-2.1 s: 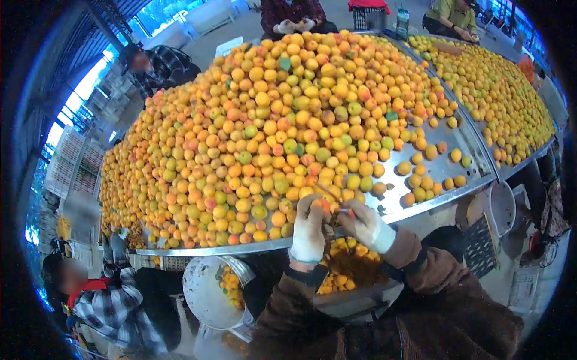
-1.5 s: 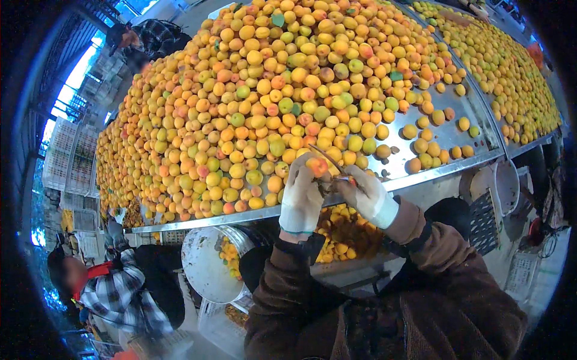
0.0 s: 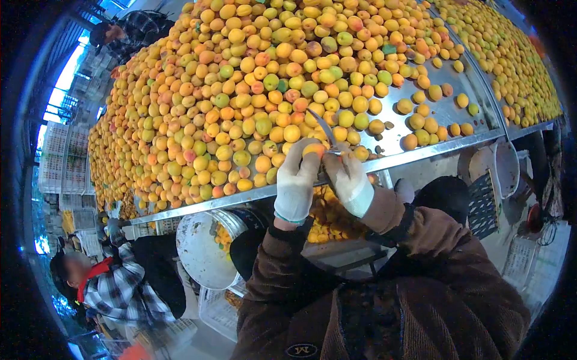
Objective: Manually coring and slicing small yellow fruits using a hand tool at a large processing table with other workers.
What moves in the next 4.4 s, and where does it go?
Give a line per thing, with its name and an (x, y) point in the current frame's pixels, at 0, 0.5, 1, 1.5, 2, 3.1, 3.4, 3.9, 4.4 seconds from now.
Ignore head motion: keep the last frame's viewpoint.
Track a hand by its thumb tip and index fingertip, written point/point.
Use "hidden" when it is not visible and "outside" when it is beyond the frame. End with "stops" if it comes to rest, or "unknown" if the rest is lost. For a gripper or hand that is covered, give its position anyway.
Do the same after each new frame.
curved knife with red handle: (334, 148) (323, 152) (320, 159) (310, 164) (313, 160) (302, 161) (313, 152) (309, 154) (342, 118)
red-blushed apricot: (314, 151) (294, 144) (299, 148) (292, 150) (291, 147) (292, 152) (283, 155) (303, 158) (325, 161)
left hand: (320, 161)/(322, 152) (300, 156)/(300, 140) (286, 151)/(307, 140) (293, 154)/(281, 135) (295, 152)/(299, 143) (299, 161)/(290, 145) (291, 158)/(283, 146) (308, 160)/(323, 153) (314, 159)/(325, 155)
right hand: (328, 158)/(326, 152) (323, 166)/(331, 159) (321, 173)/(322, 154) (316, 180)/(321, 167) (315, 175)/(324, 163) (309, 176)/(317, 158) (317, 164)/(326, 156) (317, 168)/(326, 158) (341, 133)/(333, 133)

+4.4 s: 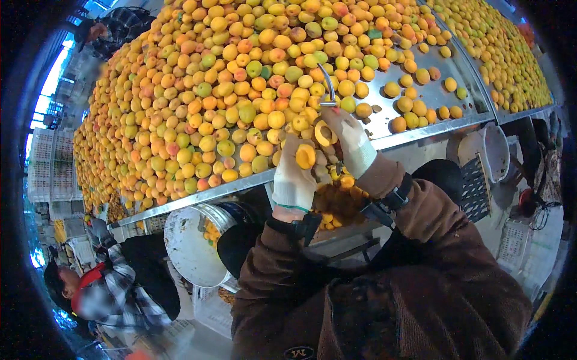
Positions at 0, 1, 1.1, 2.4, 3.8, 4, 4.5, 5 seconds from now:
curved knife with red handle: (331, 101) (327, 111) (325, 115) (327, 107) (320, 132) (319, 133) (316, 125) (308, 145)
red-blushed apricot: (314, 146) (313, 140) (311, 143) (329, 186) hidden hidden hidden hidden
yellow apricot: hidden hidden hidden hidden (302, 139) (301, 140) (284, 131) (288, 132)
left hand: (303, 144)/(314, 140) (310, 140)/(310, 130) (305, 144)/(307, 136) (334, 174)/(336, 168) (299, 148)/(303, 133) (298, 147)/(303, 133) (283, 133)/(289, 126) (294, 145)/(295, 132)
right hand: (330, 116)/(322, 117) (326, 134)/(321, 124) (324, 138)/(317, 126) (323, 120)/(334, 117) (323, 146)/(323, 142) (320, 147)/(319, 143) (318, 142)/(329, 137) (310, 161)/(314, 151)

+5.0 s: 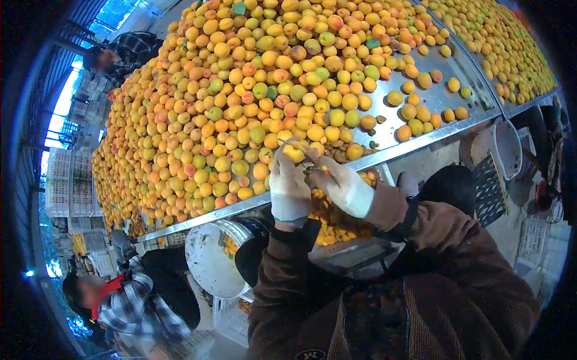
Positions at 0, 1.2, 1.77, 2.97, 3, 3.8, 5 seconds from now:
curved knife with red handle: (314, 163) (308, 165) (299, 166) (296, 155) (300, 153) (327, 152) (380, 97)
yellow apricot: (294, 152) (289, 157) (280, 160) hidden hidden (322, 183) (336, 158)
left hand: (301, 164)/(301, 151) (297, 166)/(289, 147) (282, 167)/(284, 157) (306, 171)/(320, 161) (310, 173)/(320, 161) (322, 176)/(331, 165) (337, 178)/(338, 157)
right hand: (316, 178)/(320, 168) (310, 181)/(314, 169) (307, 183)/(310, 167) (309, 171)/(316, 161) (311, 171)/(317, 160) (321, 162)/(325, 159) (365, 103)/(364, 124)

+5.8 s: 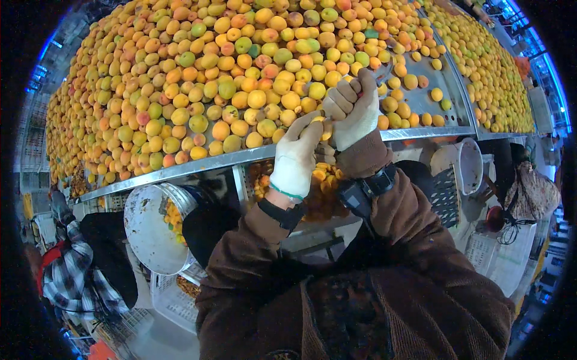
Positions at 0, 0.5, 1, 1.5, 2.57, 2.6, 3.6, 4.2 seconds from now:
curved knife with red handle: (379, 76) (394, 57) (360, 110) (359, 106) (325, 119) (324, 119) (312, 124) (308, 126)
orange apricot: (380, 121) (380, 121) hidden hidden (305, 123) (305, 123) (292, 129) (282, 118)
left hand: (314, 141)/(323, 123) (319, 130)/(321, 123) (344, 170)/(339, 157) (343, 162)/(342, 153) (299, 137)/(310, 122) (296, 138)/(310, 124) (293, 133)/(300, 122) (278, 126)/(280, 111)
right hand: (367, 72)/(364, 95) (377, 59)/(378, 62) (370, 116)/(380, 117) (369, 116)/(376, 106) (328, 132)/(325, 129) (326, 133)/(323, 130) (309, 139)/(310, 133) (310, 143)/(311, 134)

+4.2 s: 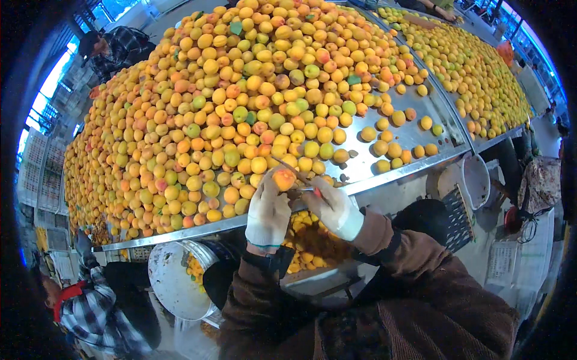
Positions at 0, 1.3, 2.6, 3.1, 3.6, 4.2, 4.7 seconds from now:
curved knife with red handle: (307, 184) (294, 190) (297, 170) (290, 183) (310, 154) (308, 158) (291, 175)
orange apricot: (284, 179) (280, 180) hidden hidden (299, 193) (291, 190) hidden
left hand: (281, 188)/(281, 174) (286, 195)/(287, 181) (276, 182)/(284, 173) (292, 196)/(296, 186) (288, 189)/(300, 182) (298, 196)/(295, 183) (285, 205)/(288, 185)
right hand: (309, 200)/(310, 191) (297, 204)/(300, 186) (296, 186)/(308, 183) (292, 194)/(303, 191) (310, 167)/(303, 168) (305, 172)/(306, 175) (290, 196)/(305, 182)

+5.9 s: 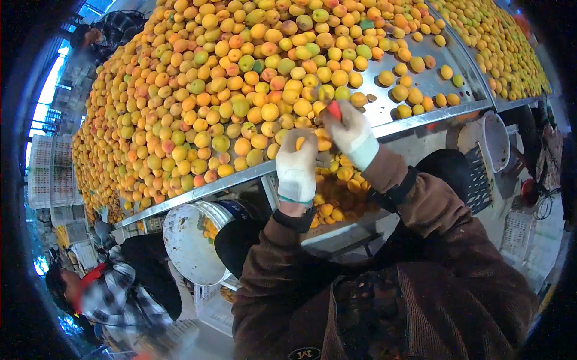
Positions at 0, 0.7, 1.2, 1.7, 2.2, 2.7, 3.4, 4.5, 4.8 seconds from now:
curved knife with red handle: (327, 102) (327, 116) (335, 101) (314, 134) (310, 144) (314, 134) (307, 136) (294, 148) (296, 137)
golden yellow apricot: hidden hidden (299, 129) (294, 130) (286, 134) (273, 122) (285, 129) (280, 130) (278, 126)
left hand: (317, 137)/(320, 135) (324, 145)/(322, 141) (292, 138)/(306, 121) (294, 138)/(300, 116) (280, 140)/(293, 119) (264, 130)/(286, 115) (272, 135)/(293, 115) (262, 131)/(295, 117) (281, 139)/(279, 132)
right hand: (324, 116)/(333, 112) (340, 127)/(347, 116) (329, 115)/(335, 119) (320, 147)/(319, 149) (314, 161)/(310, 151) (316, 149)/(311, 146) (316, 152)/(304, 134) (301, 163)/(309, 155) (303, 154)/(302, 142)

